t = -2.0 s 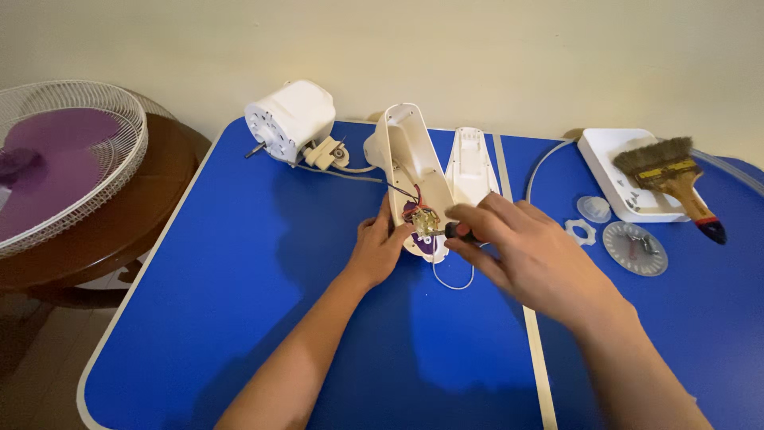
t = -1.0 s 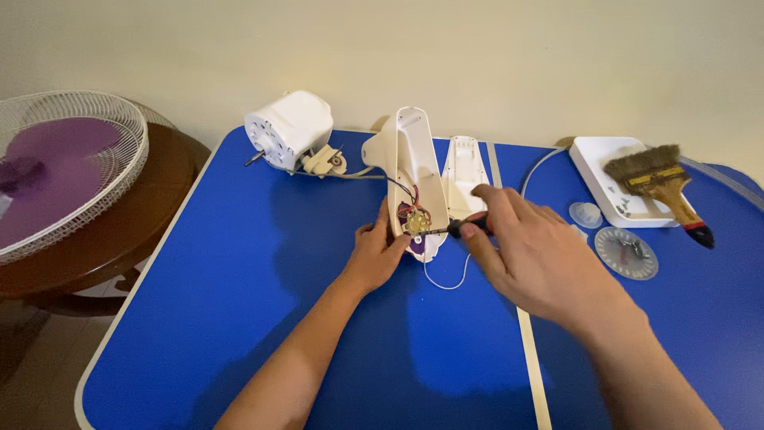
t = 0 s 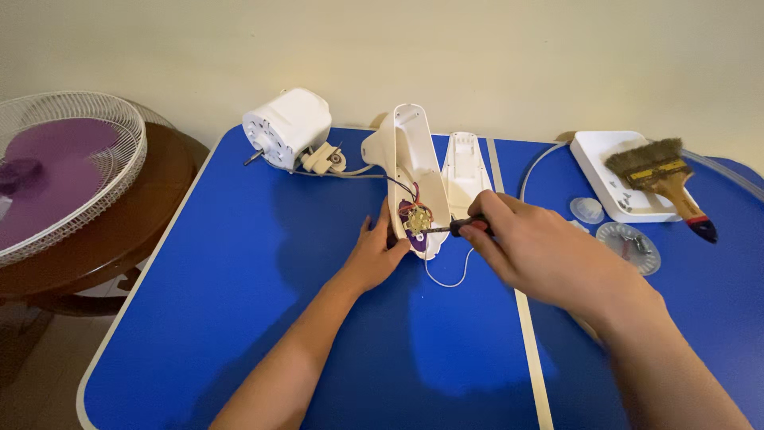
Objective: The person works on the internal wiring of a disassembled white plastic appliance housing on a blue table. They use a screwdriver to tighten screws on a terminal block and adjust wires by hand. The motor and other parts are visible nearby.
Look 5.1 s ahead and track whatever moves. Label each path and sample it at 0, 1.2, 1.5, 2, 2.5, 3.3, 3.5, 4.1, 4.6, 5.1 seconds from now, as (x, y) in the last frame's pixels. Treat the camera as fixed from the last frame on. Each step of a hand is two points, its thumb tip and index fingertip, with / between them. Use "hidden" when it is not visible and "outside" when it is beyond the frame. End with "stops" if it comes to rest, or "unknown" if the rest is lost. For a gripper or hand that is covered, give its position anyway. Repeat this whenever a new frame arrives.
red and black screwdriver: (461, 227) (461, 220) (458, 218) (484, 200) (469, 209) (463, 212) (464, 209) (446, 199) (442, 197) (451, 191)
left hand: (409, 242)/(389, 189) (409, 243)/(392, 196) (410, 241)/(390, 193) (419, 233)/(403, 197) (424, 228)/(406, 209) (423, 228)/(405, 207) stops
right hand: (466, 235)/(478, 220) (461, 231)/(477, 214) (458, 224)/(483, 217) (501, 197)/(514, 186) (485, 211)/(495, 198) (479, 217)/(489, 207) (479, 214)/(490, 205) (450, 206)/(431, 185) (450, 207)/(440, 190) (447, 199)/(476, 168)

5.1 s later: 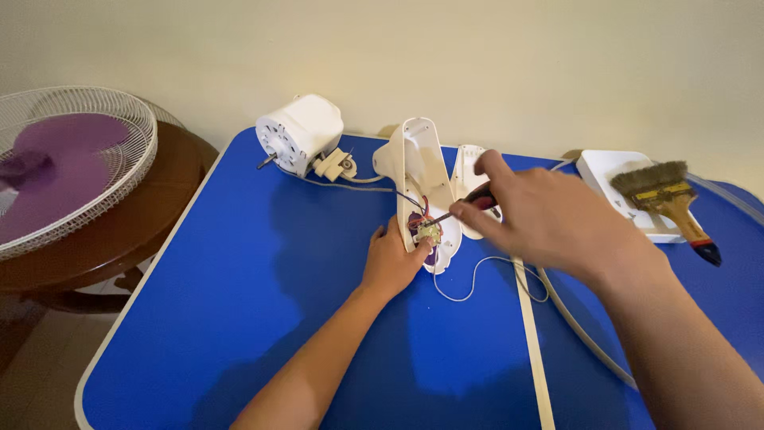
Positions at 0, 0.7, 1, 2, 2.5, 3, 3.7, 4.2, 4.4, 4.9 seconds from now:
white plastic fan housing: (424, 190) (425, 191) (424, 191) (425, 191) (423, 189) (423, 192) (385, 183) (378, 190) (399, 193) (409, 197)
red and black screwdriver: (467, 204) (455, 211) (456, 215) (454, 206) (462, 207) (467, 208) (534, 171) (471, 228) (463, 240) hidden
left hand: (429, 240)/(409, 215) (430, 241)/(410, 218) (432, 240)/(410, 216) (430, 240)/(411, 217) (430, 239)/(413, 221) (431, 239)/(412, 218) (396, 220)/(398, 205) (395, 226)/(400, 213) (406, 236)/(407, 219) (411, 242)/(410, 222)
right hand: (465, 211)/(492, 183) (459, 193)/(461, 179) (469, 197)/(497, 206) (459, 189)/(475, 194) (468, 189)/(497, 197) (475, 200)/(486, 194) (569, 180)/(563, 169) (481, 251)/(485, 231) (469, 267)/(471, 245) (430, 273)/(439, 232)

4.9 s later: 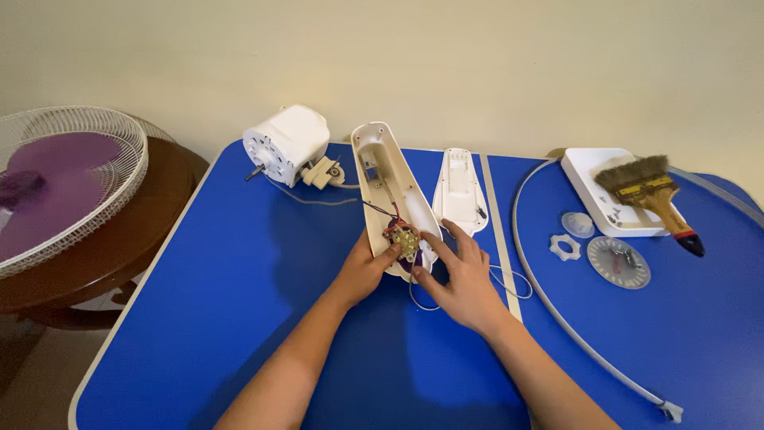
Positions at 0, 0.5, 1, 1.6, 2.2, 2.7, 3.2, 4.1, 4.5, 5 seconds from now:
right hand: (416, 274)/(423, 233) (401, 285)/(420, 233) (402, 284)/(419, 232) (404, 283)/(426, 227) (406, 275)/(426, 233) (423, 286)/(427, 236) (422, 271)/(427, 232) (407, 269)/(416, 242) stops

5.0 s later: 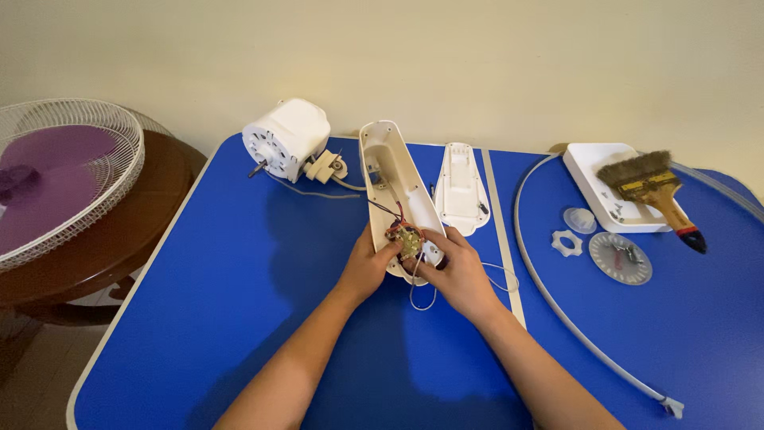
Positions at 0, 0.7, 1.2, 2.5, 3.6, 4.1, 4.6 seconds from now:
left hand: (398, 242)/(398, 214) (411, 250)/(399, 215) (410, 244)/(401, 217) (399, 240)/(390, 220) (390, 241)/(405, 246) (399, 253)/(397, 242) (358, 222)/(384, 214)
right hand: (407, 266)/(419, 231) (428, 269)/(426, 227) (439, 265)/(441, 235) (434, 229)/(433, 222) (434, 235)/(430, 225) (437, 232)/(431, 220) (437, 236)/(438, 214)

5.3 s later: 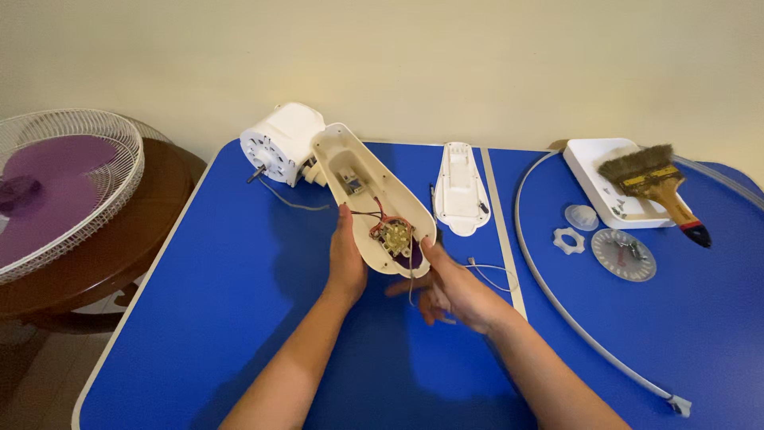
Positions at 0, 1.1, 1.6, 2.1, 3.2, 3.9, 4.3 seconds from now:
white plastic fan housing: (374, 201) (391, 221) (390, 229) (381, 221) (394, 237) (368, 235) (366, 237)
thin white pull cord: (489, 266) (517, 245) (506, 235) stops
grey motor cable: (294, 205) (294, 205) (294, 205) (294, 205) (309, 199) stops
left hand: (342, 210)/(377, 205) (367, 223)/(375, 205) (366, 233)/(376, 215) (368, 240)/(377, 218) (330, 212)/(338, 204) (311, 199)/(314, 182) (314, 192)/(317, 176)
right hand: (434, 241)/(404, 264) (551, 243)/(563, 252) (440, 218)/(437, 212) (379, 219)/(386, 220) (411, 209)/(414, 203) (391, 219)/(375, 184) (386, 220)/(370, 185)

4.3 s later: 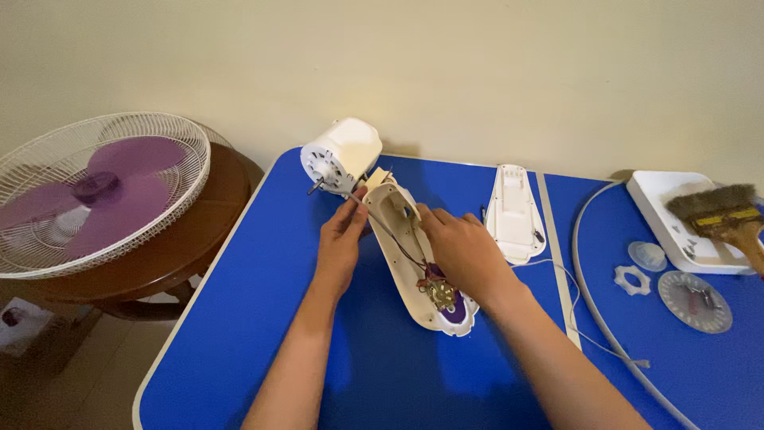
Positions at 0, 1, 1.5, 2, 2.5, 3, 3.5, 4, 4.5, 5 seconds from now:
white plastic fan housing: (413, 256) (418, 252) (412, 249) (440, 240) (447, 247) (446, 252) (444, 251) (444, 249) (432, 235) (427, 251)
white fan motor: (341, 154) (341, 154) (341, 154) (341, 154) (341, 154) (341, 154) (344, 151) (345, 147) (292, 124) (301, 147)
grey motor cable: (366, 211) (384, 201) (372, 210) (348, 237) (362, 227) stops
left hand: (363, 206)/(366, 189) (380, 193)/(377, 184) (356, 199)/(361, 179) (364, 257)/(368, 253) (361, 239)/(357, 235) (350, 196)/(326, 185) (357, 174)/(287, 141) (360, 164)/(311, 160) (314, 158)/(260, 157) (325, 173)/(263, 173)
right hand: (434, 240)/(421, 204) (436, 231)/(423, 204) (438, 232)/(436, 213) (465, 211)/(466, 214) (468, 215)/(468, 207) (464, 220)/(464, 207) (464, 221)/(462, 209) (461, 213)/(462, 203) (456, 208)/(457, 199) (440, 216)/(439, 201)

